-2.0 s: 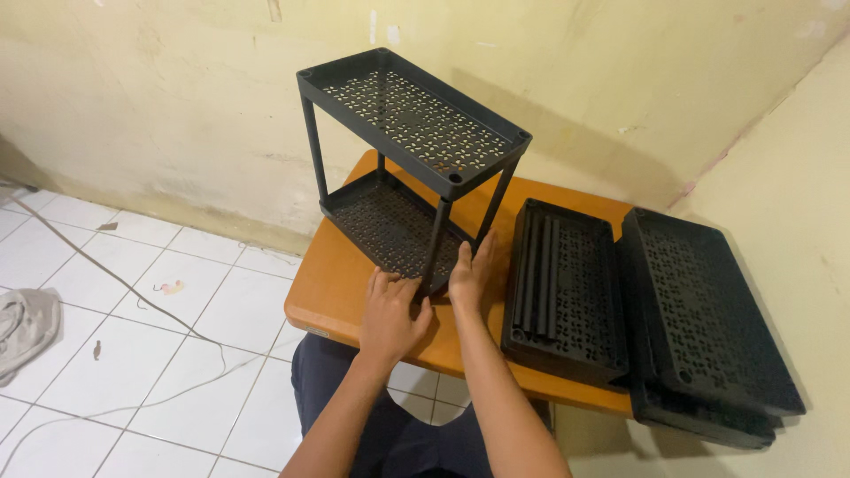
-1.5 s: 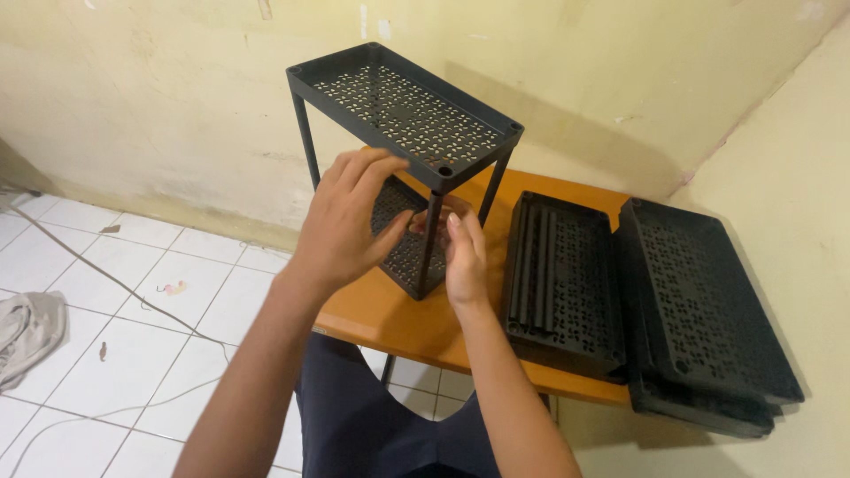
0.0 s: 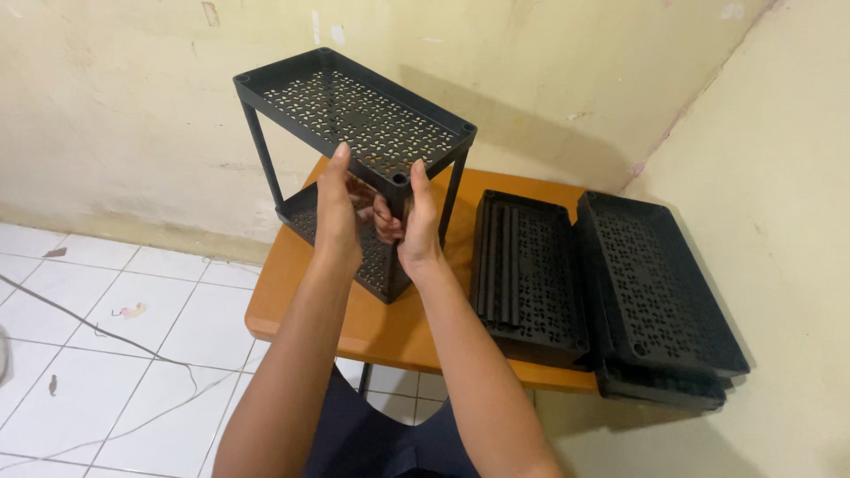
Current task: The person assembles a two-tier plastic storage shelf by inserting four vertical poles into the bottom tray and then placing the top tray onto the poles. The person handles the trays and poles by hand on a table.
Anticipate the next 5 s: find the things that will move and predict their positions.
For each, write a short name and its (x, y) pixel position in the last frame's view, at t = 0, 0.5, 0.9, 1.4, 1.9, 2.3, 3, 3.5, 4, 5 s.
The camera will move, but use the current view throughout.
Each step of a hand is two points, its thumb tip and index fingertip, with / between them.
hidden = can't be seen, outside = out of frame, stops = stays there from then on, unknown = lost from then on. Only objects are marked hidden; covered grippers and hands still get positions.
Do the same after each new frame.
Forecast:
left hand: (340, 153)/(368, 177) (368, 150)/(383, 167) (367, 153)/(380, 161) (366, 152)/(381, 170) (367, 154)/(378, 168) (366, 154)/(381, 168) (368, 160)/(372, 146) (384, 166)/(416, 187) (373, 166)/(408, 204) (394, 178)/(416, 208)
right hand: (427, 162)/(392, 215) (410, 162)/(389, 214) (405, 168)/(397, 217) (391, 174)/(393, 217) (391, 177)/(393, 215) (397, 174)/(392, 218) (421, 161)/(408, 155) (421, 159)/(405, 156) (333, 303)/(339, 296) outside

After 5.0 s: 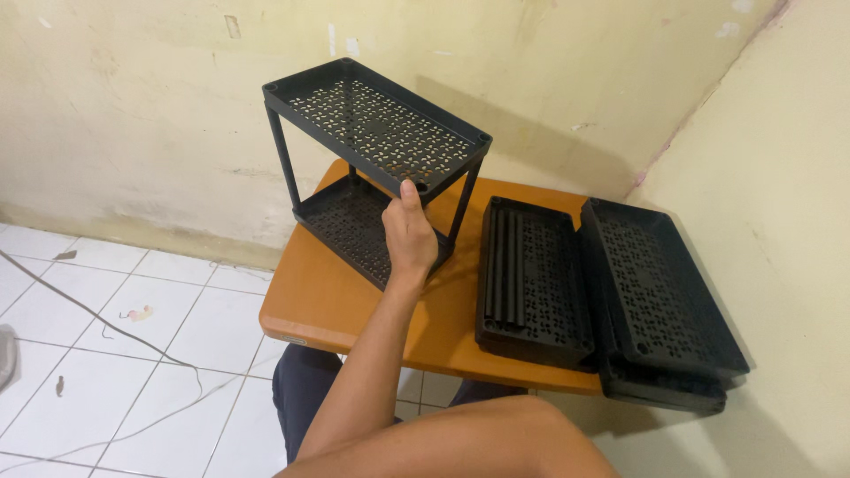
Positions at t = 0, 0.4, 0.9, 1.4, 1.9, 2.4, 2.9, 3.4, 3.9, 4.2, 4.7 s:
black two-tier plastic shelf: (375, 174) (377, 175) (372, 174) (371, 181) (388, 186) (383, 180) (387, 179) stops
left hand: (406, 182)/(425, 212) (413, 176)/(431, 217) (413, 179)/(451, 197) (448, 205)/(461, 188) (322, 241)/(308, 220) (333, 277)/(320, 252) (370, 290)/(357, 268) (407, 305)/(394, 276) stops
right hand: outside outside (422, 180)/(416, 172) (460, 170)/(453, 177) (495, 155)/(489, 172) (489, 122)/(471, 129) (474, 143)/(499, 112) (398, 228)/(417, 171) (403, 213)/(408, 177) (402, 209)/(407, 179) (401, 206)/(406, 172)

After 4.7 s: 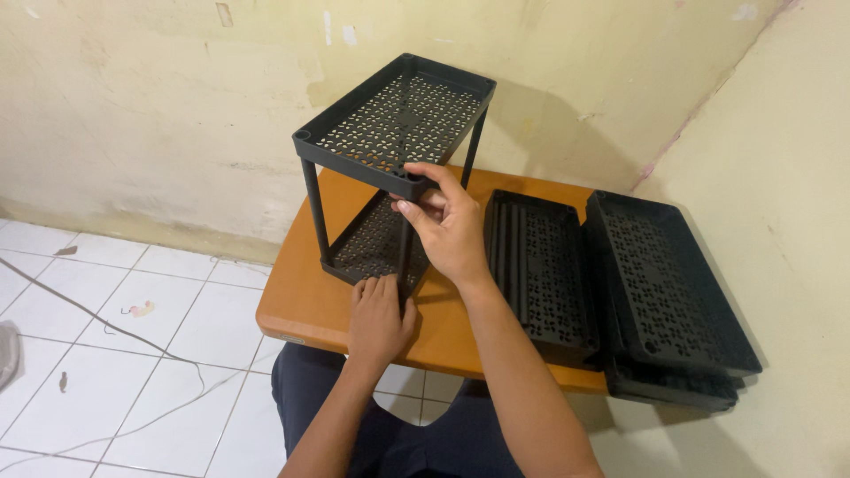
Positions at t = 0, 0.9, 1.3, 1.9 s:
left hand: (409, 300)/(396, 279) (376, 240)/(382, 228) (387, 143)/(402, 155) (403, 163)/(415, 190)
right hand: (402, 203)/(407, 168) (427, 209)/(450, 179) (438, 155)/(412, 158) (423, 151)/(411, 184)

